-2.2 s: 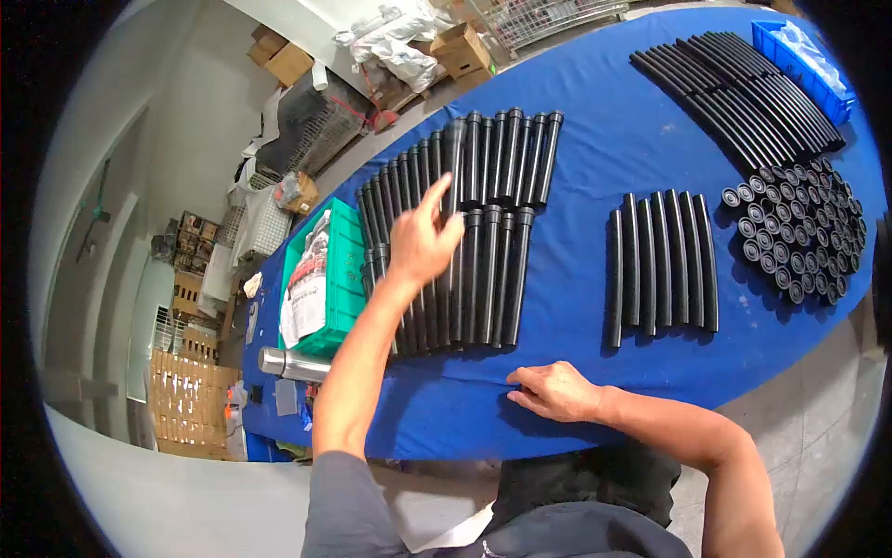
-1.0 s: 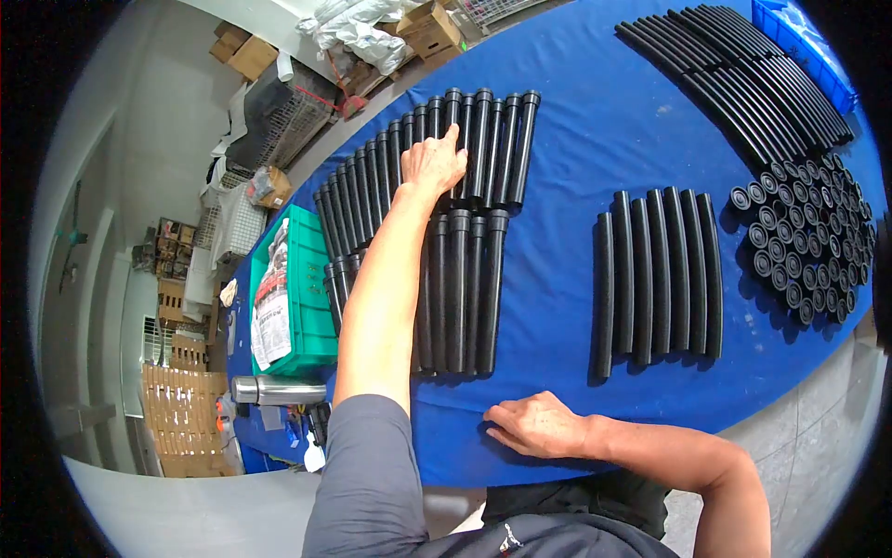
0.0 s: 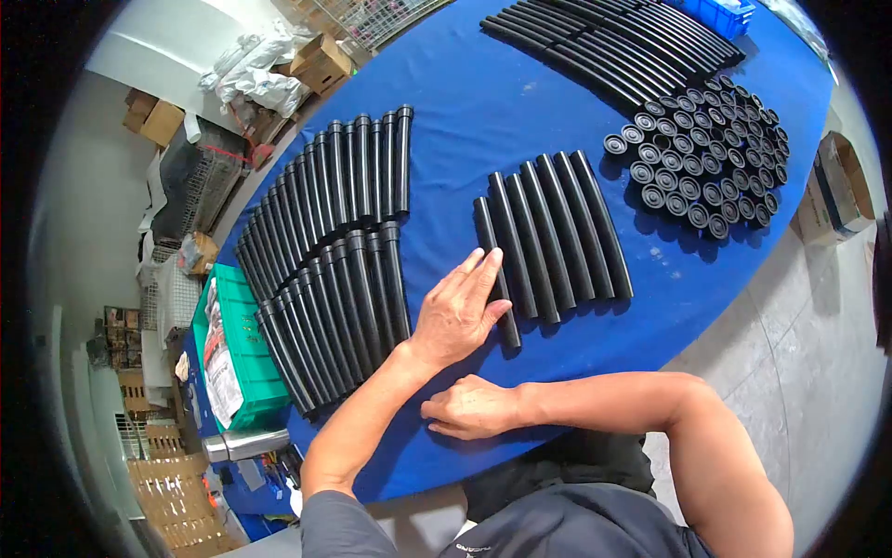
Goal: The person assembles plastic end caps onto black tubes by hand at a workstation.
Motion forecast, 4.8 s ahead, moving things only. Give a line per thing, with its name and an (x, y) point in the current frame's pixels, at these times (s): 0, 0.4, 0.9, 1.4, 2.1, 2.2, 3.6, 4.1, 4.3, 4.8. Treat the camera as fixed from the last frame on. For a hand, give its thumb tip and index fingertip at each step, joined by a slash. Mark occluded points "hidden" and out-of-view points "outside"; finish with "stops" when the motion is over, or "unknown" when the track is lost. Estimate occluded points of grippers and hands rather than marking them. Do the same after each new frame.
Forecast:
black plastic tube: (498, 272) (472, 281) (476, 274) (480, 344) (447, 402) (441, 393) (422, 426) (419, 425) (420, 423) (370, 438)
round black end cap: (615, 144) (615, 144) (611, 146) (501, 235) (462, 278) stops
left hand: (506, 300)/(491, 250) (478, 272)/(449, 241) (475, 271)/(452, 245) (484, 353)/(475, 318) (458, 434)/(456, 408) (454, 438)/(455, 414) (420, 441)/(407, 424) (415, 445)/(406, 424) (414, 445)/(407, 425) (373, 445)/(367, 426)
right hand: (437, 430)/(443, 416) (519, 308)/(526, 298) (616, 162)/(613, 131) (513, 256)/(506, 223) (449, 321)/(422, 275) (427, 373)/(407, 342) (437, 442)/(418, 421) (442, 436)/(414, 418) (440, 435)/(415, 417) (440, 456)/(405, 410)

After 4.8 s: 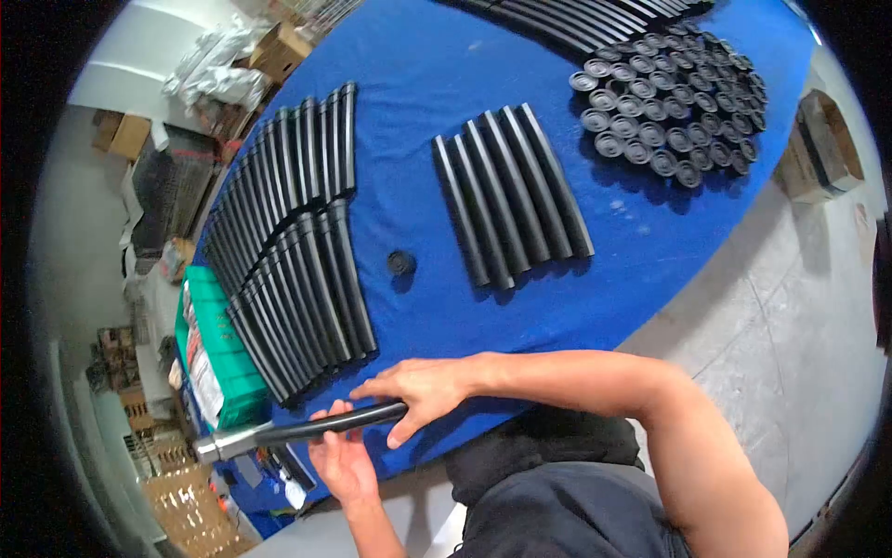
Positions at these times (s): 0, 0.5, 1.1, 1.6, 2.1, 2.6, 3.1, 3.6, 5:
black plastic tube: (332, 424) (379, 408) (385, 418) (379, 416) (380, 417) (371, 404) (366, 402) (352, 409) (348, 417)
round black end cap: (400, 262) (400, 262) (400, 262) (400, 262) (400, 262) (400, 262) (400, 262) (400, 262) (410, 382)
left hand: (330, 432)/(324, 413) (372, 426)/(356, 420) (391, 432)/(377, 408) (393, 427)/(377, 409) (384, 432)/(375, 412) (380, 421)/(366, 403) (361, 422)/(350, 405) (361, 415)/(360, 390) (373, 413)/(364, 392)
right hand: (394, 439)/(359, 394) (398, 416)/(380, 400) (403, 428)/(367, 421) (400, 422)/(364, 411) (402, 423)/(364, 415) (393, 414)/(360, 399) (384, 408)/(366, 386) (383, 399)/(374, 360) (410, 404)/(399, 378)

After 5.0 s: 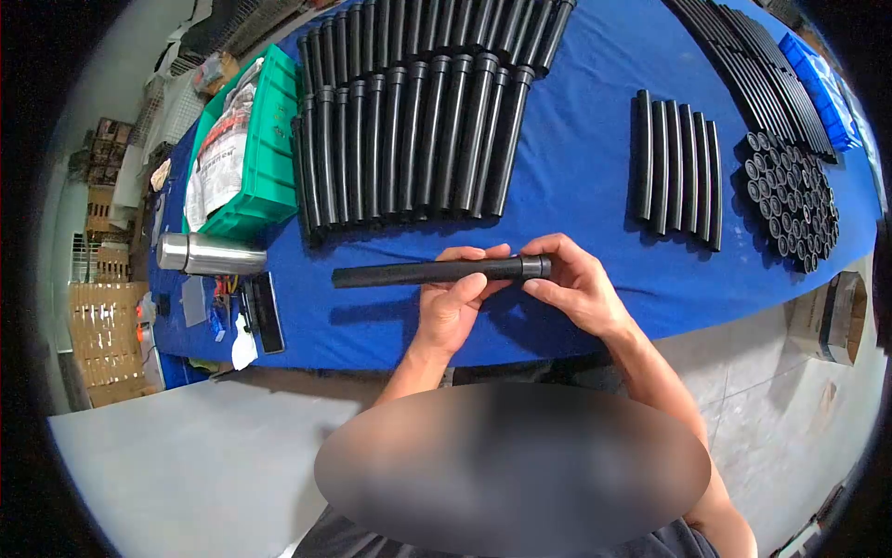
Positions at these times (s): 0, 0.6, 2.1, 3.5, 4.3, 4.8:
black plastic tube: (435, 272) (434, 271) (493, 303) (482, 305) stops
round black end cap: (537, 266) (532, 274) (573, 319) (559, 329) stops
left hand: (478, 280)/(476, 252) (482, 279)/(481, 254) (465, 307)/(469, 280) stops
right hand: (528, 289)/(526, 256) (526, 291)/(527, 259) (547, 333)/(553, 299) (536, 343)/(547, 311) (538, 343)/(552, 306) (536, 347)/(549, 315)

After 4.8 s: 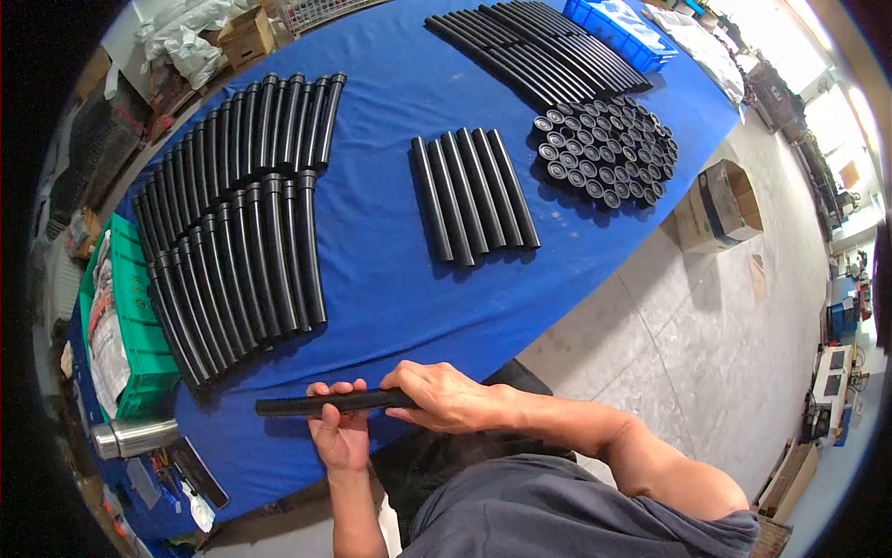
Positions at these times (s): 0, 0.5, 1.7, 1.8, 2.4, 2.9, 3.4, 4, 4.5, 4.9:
round black end cap: (404, 398) (406, 395) (411, 391) (412, 387) (411, 390) (409, 392) (411, 393) (411, 395) (412, 394) (417, 385)

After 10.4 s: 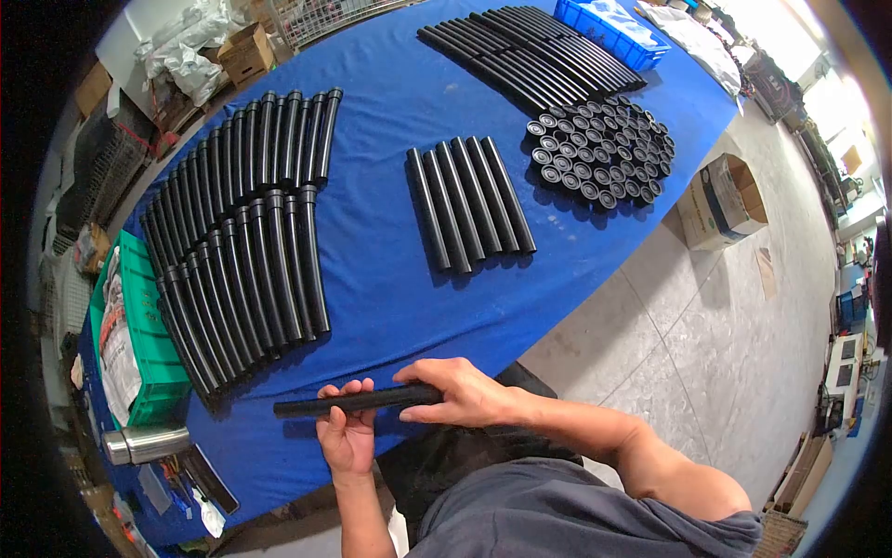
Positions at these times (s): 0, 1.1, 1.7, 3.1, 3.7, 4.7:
black plastic tube: (357, 400) (357, 400) (356, 400) (349, 398) (340, 398) (300, 378)
round black end cap: (428, 395) (428, 393) (427, 393) (426, 374) (416, 362) (362, 333)
left hand: (335, 411)/(333, 387) (334, 408)/(333, 385) (334, 408)/(334, 385) (339, 410)/(329, 390) (327, 411)/(319, 387) (255, 415)/(257, 400)
right hand: (411, 412)/(402, 383) (411, 417)/(403, 380) (409, 410)/(403, 381) (410, 397)/(408, 370) (395, 385)/(394, 360) (361, 361)/(344, 339)

